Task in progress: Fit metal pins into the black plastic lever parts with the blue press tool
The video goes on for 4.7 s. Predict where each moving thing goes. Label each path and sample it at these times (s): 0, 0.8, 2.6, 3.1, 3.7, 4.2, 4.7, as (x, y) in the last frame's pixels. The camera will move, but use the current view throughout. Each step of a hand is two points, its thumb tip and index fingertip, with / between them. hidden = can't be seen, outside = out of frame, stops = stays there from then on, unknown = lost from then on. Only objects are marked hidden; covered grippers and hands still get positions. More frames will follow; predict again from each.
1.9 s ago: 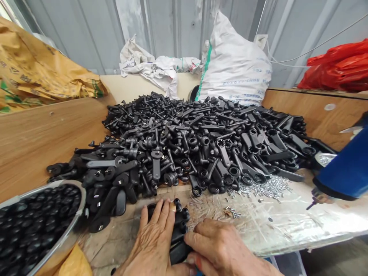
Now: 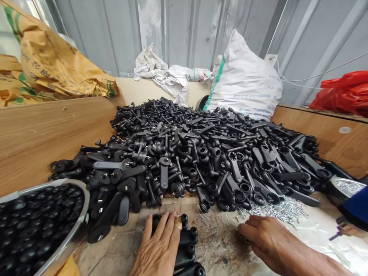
left hand: (172, 245)/(180, 220) (169, 242)/(176, 214) (168, 237)/(175, 210) unknown
right hand: (257, 237)/(248, 245) (190, 212)/(186, 224) (247, 224)/(238, 232) (251, 224)/(245, 234) (247, 228)/(236, 234) (208, 219)/(196, 216) (200, 220)/(183, 214)

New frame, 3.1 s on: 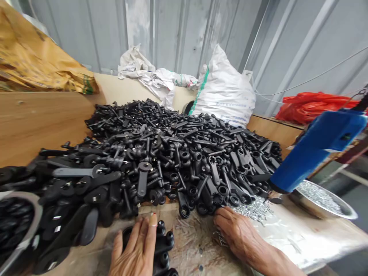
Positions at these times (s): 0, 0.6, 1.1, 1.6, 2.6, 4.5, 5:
right hand: (229, 226)/(223, 237) (225, 231)/(215, 238) (187, 226)/(175, 224) (179, 227)/(162, 223) (225, 224)/(222, 231) (240, 227)/(229, 227) (234, 228)/(223, 230)

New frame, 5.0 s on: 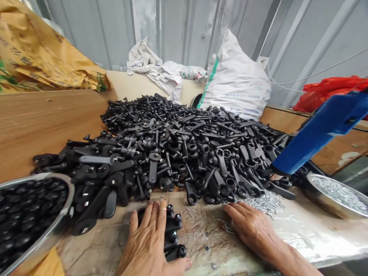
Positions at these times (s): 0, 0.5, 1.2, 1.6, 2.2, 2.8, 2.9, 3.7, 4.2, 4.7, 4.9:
blue electric press tool: (317, 132) (317, 132) (317, 132) (324, 140) (257, 140) (217, 138) (217, 139) (219, 141) (215, 146) (211, 159) (243, 141)
left hand: (179, 258)/(163, 204) (186, 261)/(163, 204) (183, 259)/(163, 205) (183, 256)/(165, 207) (166, 240)/(164, 206) (161, 229)/(165, 207) (161, 228)/(164, 207) (159, 230)/(164, 207) (160, 229)/(164, 207) (188, 249)/(166, 207) (191, 256)/(165, 204)
right hand: (238, 216)/(227, 217) (199, 244)/(181, 241) (240, 218)/(230, 197) (326, 147)/(323, 138) (226, 170)/(226, 135) (182, 163)/(189, 138) (182, 162)/(190, 137) (180, 169)/(190, 139) (171, 178)/(177, 156) (165, 189)/(178, 187) (207, 167)/(205, 143)

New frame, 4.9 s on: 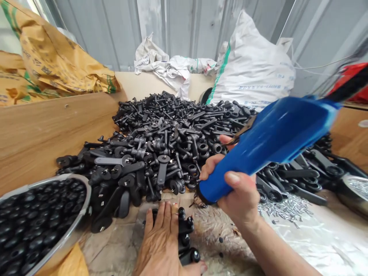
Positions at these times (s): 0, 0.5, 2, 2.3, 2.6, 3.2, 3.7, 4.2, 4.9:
blue electric press tool: (267, 144) (262, 146) (261, 147) (258, 148) (257, 149) (253, 154) (248, 181) (266, 166) (258, 165)
left hand: (206, 264)/(177, 206) (196, 269)/(177, 205) (198, 267)/(176, 205) (197, 265)/(177, 204) (196, 267)/(177, 205) (208, 266)/(178, 206) (181, 226)/(177, 207) (207, 269)/(177, 207) (206, 267)/(178, 207)
right hand: (223, 175)/(220, 146) (224, 183)/(217, 143) (220, 182)/(219, 144) (217, 183)/(214, 148) (213, 189)/(211, 150) (203, 195)/(207, 153) (187, 227)/(191, 204) (245, 208)/(221, 152) (236, 209)/(219, 156)

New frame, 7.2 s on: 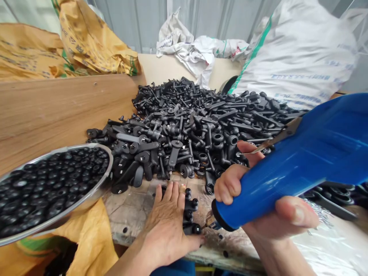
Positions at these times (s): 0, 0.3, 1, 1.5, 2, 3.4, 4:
blue electric press tool: (299, 159) (298, 160) (298, 161) (301, 166) (301, 169) hidden outside
bunch of black plastic levers: (189, 207) (189, 207) (189, 207) (189, 207) (189, 207) (189, 207) (182, 213)
black plastic lever: (191, 228) (191, 228) (191, 228) (191, 228) (191, 228) (191, 228) (183, 249)
right hand: (300, 211)/(248, 147) (289, 214)/(243, 149) (278, 219)/(238, 147) (281, 213)/(245, 149) (284, 225)/(244, 155) unknown

